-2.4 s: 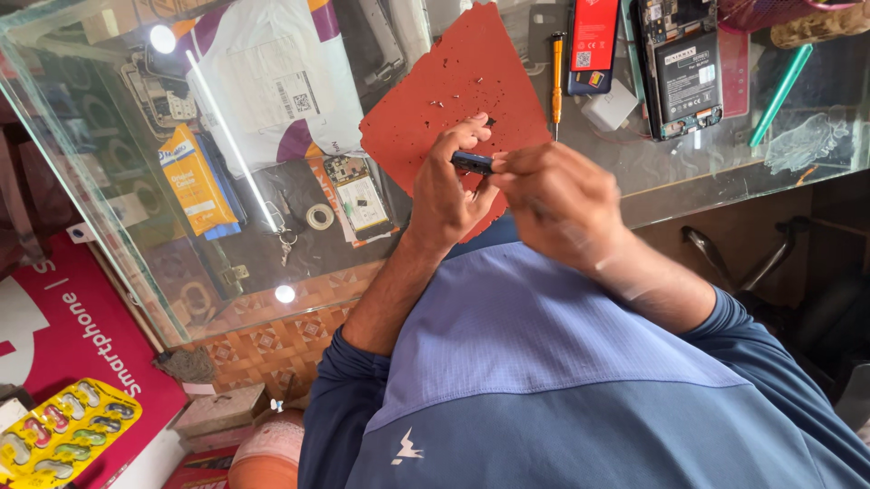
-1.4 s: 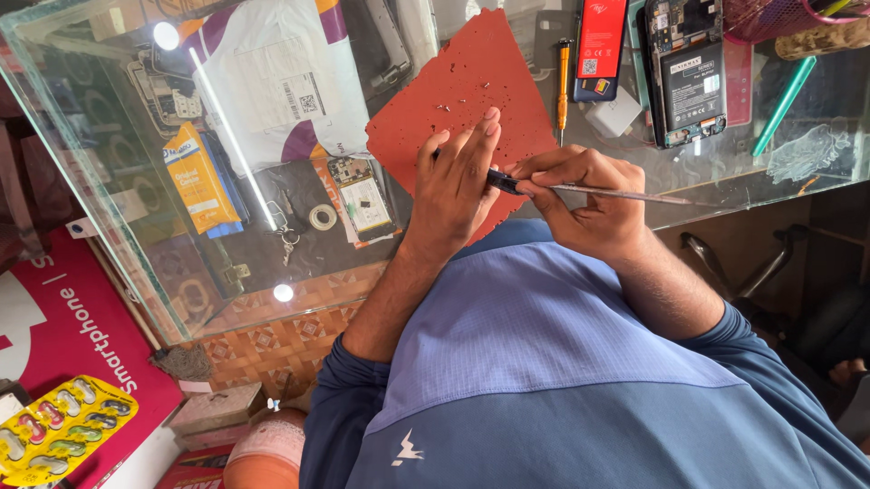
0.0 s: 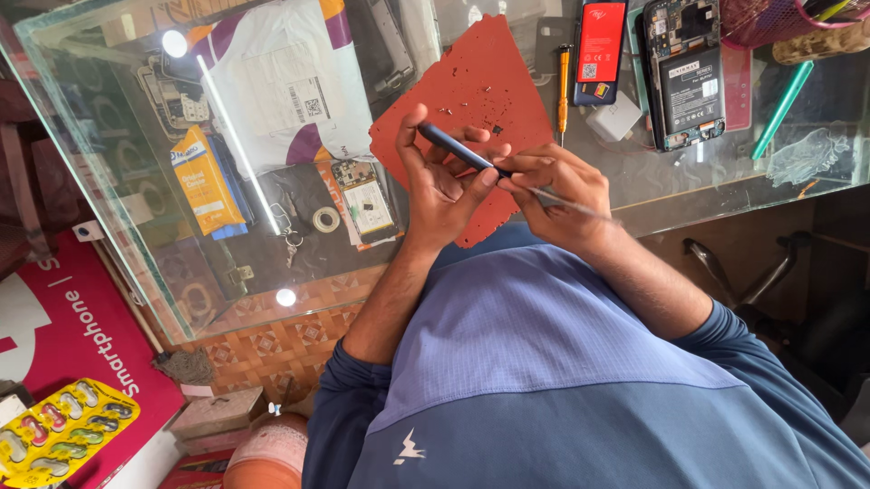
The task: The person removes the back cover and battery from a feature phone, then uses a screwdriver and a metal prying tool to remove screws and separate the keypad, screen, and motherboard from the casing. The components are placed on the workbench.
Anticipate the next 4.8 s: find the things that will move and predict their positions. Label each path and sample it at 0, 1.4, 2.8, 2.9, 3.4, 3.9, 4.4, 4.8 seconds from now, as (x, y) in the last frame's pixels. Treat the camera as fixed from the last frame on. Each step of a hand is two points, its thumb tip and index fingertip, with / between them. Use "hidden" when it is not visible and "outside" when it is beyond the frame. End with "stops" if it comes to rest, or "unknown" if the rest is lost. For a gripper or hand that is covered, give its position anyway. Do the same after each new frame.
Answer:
feature phone body: (459, 151) (474, 156) (487, 165) (485, 166) (469, 168) (475, 167) (463, 164) (455, 170)
blue phone front cover: (459, 148) (477, 153) (495, 164) (493, 165) (470, 164) (476, 163) (488, 144) (492, 154)
rubber keypad: hidden hidden hidden hidden hidden hidden (490, 181) (470, 202)
metal prying tool: (564, 204) (569, 173) (609, 137) (593, 150) (630, 198) (606, 198) (591, 194) (562, 177)
left hand: (491, 176)/(425, 109) (505, 175)/(451, 113) (508, 189)/(473, 117) (506, 187)/(459, 115) (499, 170)/(466, 131) (497, 170)/(474, 139) (483, 167)/(434, 97) (431, 142)/(436, 104)
right hand: (507, 180)/(525, 177) (504, 165)/(522, 161) (510, 146)/(532, 142) (509, 150)/(533, 146) (521, 180)/(541, 174) (507, 178)/(527, 180) (505, 149)/(521, 144) (508, 137)/(506, 126)

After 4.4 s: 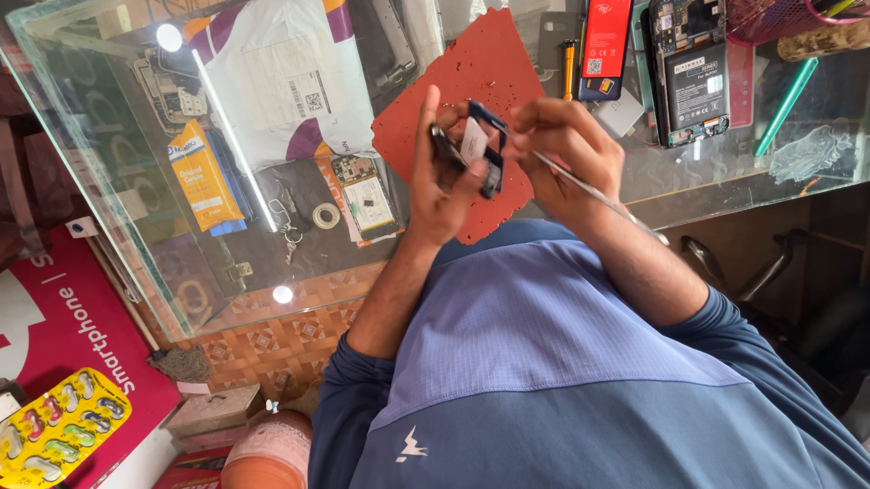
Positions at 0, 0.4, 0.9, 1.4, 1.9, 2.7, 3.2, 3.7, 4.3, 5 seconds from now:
feature phone body: (462, 160) (454, 167) (442, 156) (407, 153) (422, 156) (431, 159) (441, 159) (435, 158) (387, 175) (399, 143)
blue phone front cover: (488, 140) (491, 150) (548, 109) (557, 103) (557, 103) (557, 103) (557, 103) (557, 103) (550, 109) hidden
rubber keypad: (489, 178) (469, 199) (461, 181) (440, 172) (452, 176) (457, 183) (468, 187) (487, 168) (561, 124) (514, 122)
white keypad membrane sheet: hidden hidden hidden hidden (434, 172) (452, 187) (455, 185) (457, 183) (403, 199) (411, 170)
metal prying tool: (591, 192) (562, 174) (599, 141) (515, 185) (515, 174) (502, 195) (507, 198) (519, 186) (582, 148) (546, 135)
left hand: (482, 164)/(433, 93) (430, 138)/(435, 100) (412, 141)/(423, 96) (364, 148)/(367, 93) (385, 144)/(381, 94) (432, 133)/(396, 90) (452, 133)/(416, 91) (433, 127)/(406, 89) (373, 142)/(367, 113) (394, 106)/(394, 78)
right hand: (505, 146)/(522, 140) (508, 134)/(506, 122) (563, 95)/(564, 81) (474, 198)/(480, 148) (476, 200)/(481, 152) (475, 203)/(467, 177) (481, 190)/(475, 176) (490, 169)/(493, 158) (564, 116)/(568, 108) (519, 116)/(519, 103)

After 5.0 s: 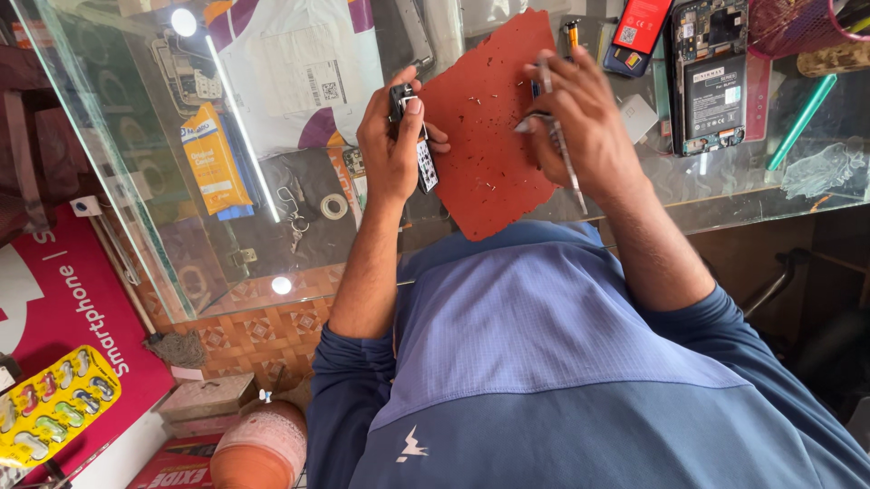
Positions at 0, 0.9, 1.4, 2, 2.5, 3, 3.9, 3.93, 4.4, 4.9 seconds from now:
feature phone body: (415, 139) (405, 134) (408, 137) (435, 164) (445, 138) (397, 166) stops
rubber keypad: (531, 124) (496, 164) (513, 195) (523, 138) (505, 169) (481, 158) (485, 143) (485, 144) (514, 158) (557, 154)
white keypad membrane sheet: (426, 166) (419, 162) (422, 164) (437, 193) (442, 167) (410, 194) (413, 182) stops
metal prying tool: (563, 139) (534, 152) (556, 181) (557, 158) (535, 181) (511, 171) (521, 154) (521, 155) (550, 170) (604, 159)
left hand: (413, 101)/(414, 73) (393, 100)/(398, 68) (401, 105)/(404, 70) (446, 132)/(452, 101) (451, 102)/(465, 76) (392, 130)/(390, 106) (383, 123)/(388, 98) stops
right hand: (538, 118)/(538, 105) (504, 140)/(498, 142) (514, 180)/(504, 182) (532, 128)/(530, 111) (511, 167)/(512, 144) (483, 157)/(482, 146) (491, 141)/(492, 132) (488, 141)/(490, 132) (520, 154)/(519, 143) (563, 143)/(560, 138)

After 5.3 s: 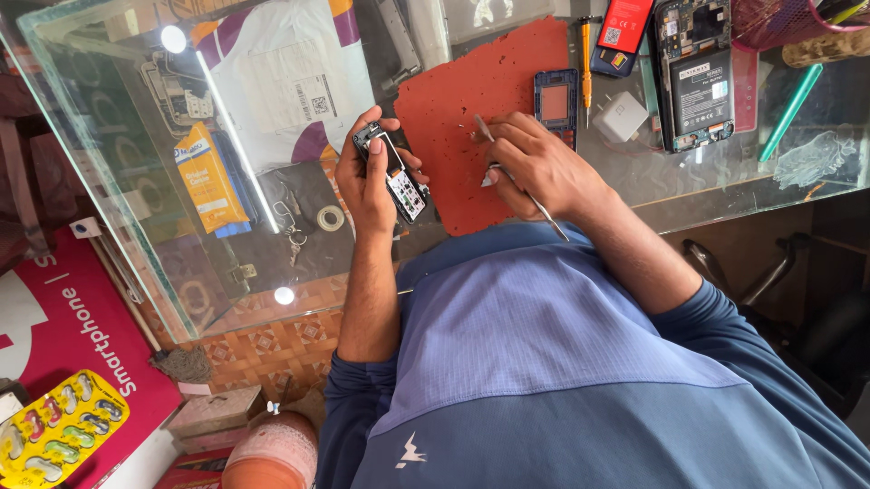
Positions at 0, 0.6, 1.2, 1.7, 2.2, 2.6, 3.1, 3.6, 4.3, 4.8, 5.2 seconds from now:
feature phone body: (391, 171) (397, 178) (464, 193) (453, 160) (446, 154) (447, 167) (447, 170) (448, 170) (459, 202) (475, 208) (492, 189)
rubber keypad: (491, 177) (499, 118) (511, 97) stops
white keypad membrane sheet: (406, 194) (410, 205) (472, 236) (465, 192) (476, 179) (480, 187) (482, 194) (483, 193) (494, 192) (503, 188) (516, 182)
metal prying tool: (521, 179) (534, 119) (566, 203) (614, 184) (618, 184) (626, 188) (618, 174) (615, 177) (561, 217) (586, 169) (529, 127)
left hand: (376, 140)/(378, 111) (351, 145)/(385, 102) (499, 191)/(452, 131) (444, 155)/(420, 90) (479, 176)/(430, 110) (489, 192)/(427, 130) (486, 198)/(428, 131) (486, 195)/(426, 135) (499, 202)/(405, 171) (509, 203)/(451, 178) (518, 199)/(475, 146)
right hand: (498, 174)/(496, 164) (509, 110)/(507, 95) (524, 170)/(522, 135) (545, 192)/(547, 183) (554, 186)/(556, 177) (557, 185)/(564, 179) (557, 183)/(565, 184) (555, 185)/(563, 181) (522, 188)/(530, 162) (523, 178)/(533, 173) (534, 173)/(551, 170)

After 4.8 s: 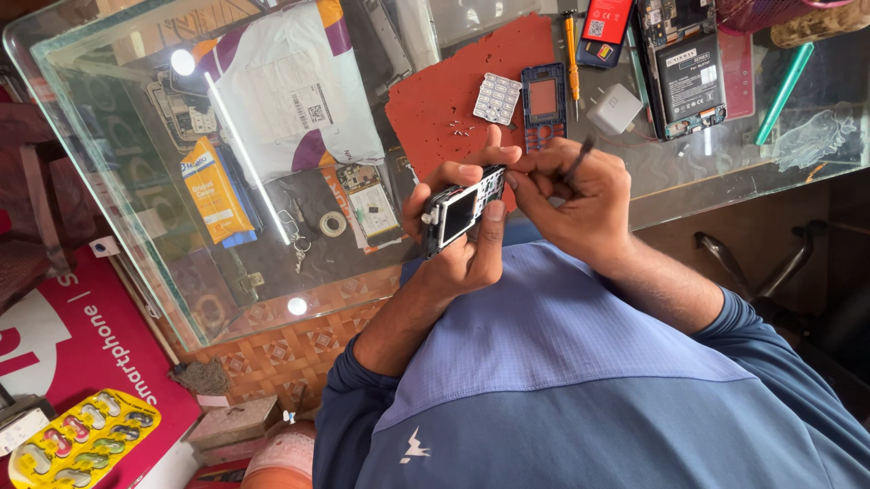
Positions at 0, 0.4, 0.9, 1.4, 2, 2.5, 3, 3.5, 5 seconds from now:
feature phone body: (462, 208) (480, 189) (487, 188) (483, 183) (482, 181) (480, 181) (489, 182) (496, 184) (477, 179)
white keypad membrane sheet: (489, 187) (506, 180) (512, 172) (512, 174) (509, 175) (513, 170) (520, 171) (527, 172) (519, 174)
metal prying tool: (575, 163) (518, 125) (507, 130) (514, 117) (531, 121) (555, 109) (551, 112) (546, 118) (533, 126)
left hand: (499, 201)/(434, 180) (510, 197)/(458, 147) (509, 191)/(478, 160) (513, 186)/(478, 147) (518, 196)/(478, 139) (516, 198)/(457, 137) (523, 193)/(483, 148) (529, 195)/(494, 152) (522, 194)/(473, 150)
right hand: (514, 176)/(523, 170) (525, 171)/(542, 166) (524, 179)/(537, 158) (525, 189)/(539, 177) (533, 179)/(536, 186) (522, 181)/(532, 156) (526, 183)/(524, 149) (533, 183)/(526, 155) (518, 181)/(518, 162)

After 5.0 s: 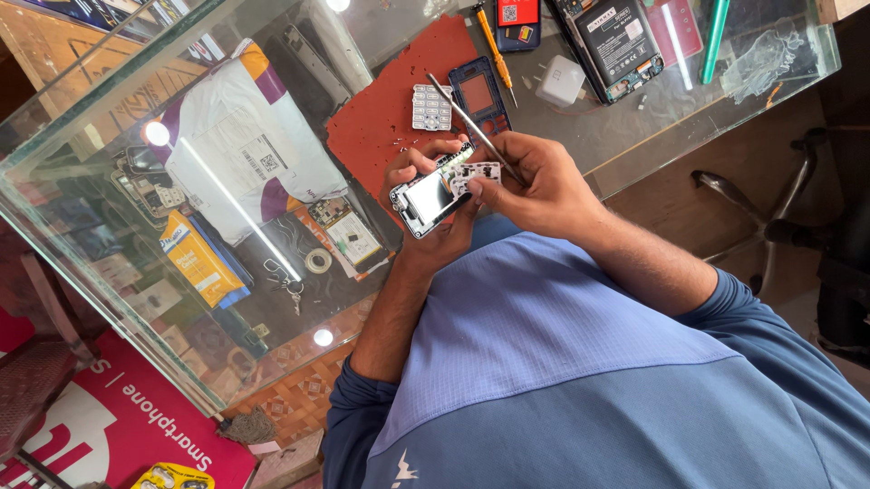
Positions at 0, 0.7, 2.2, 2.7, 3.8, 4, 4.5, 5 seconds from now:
feature phone body: (434, 193) (448, 191) (447, 204) (431, 189) (436, 174) (437, 175) (442, 169) (448, 175)
white keypad membrane sheet: (474, 177) (477, 185) (482, 190) (495, 189) (570, 137) stops
metal prying tool: (474, 128) (477, 129) (448, 158) (472, 154) (577, 103) (597, 91) (599, 108) (591, 93)
left hand: (484, 194)/(418, 169) (487, 189)/(434, 178) (486, 192)/(434, 190) (474, 187)/(417, 176) (473, 199)/(396, 137) (474, 200)/(398, 138) (464, 198)/(390, 127) (433, 183)/(416, 121)
right hand: (474, 184)/(471, 166) (489, 185)/(482, 177) (471, 201)/(480, 186) (483, 198)/(483, 186) (556, 138)/(602, 93) (556, 134)/(615, 94) (579, 136)/(626, 103) (559, 131)/(616, 94)

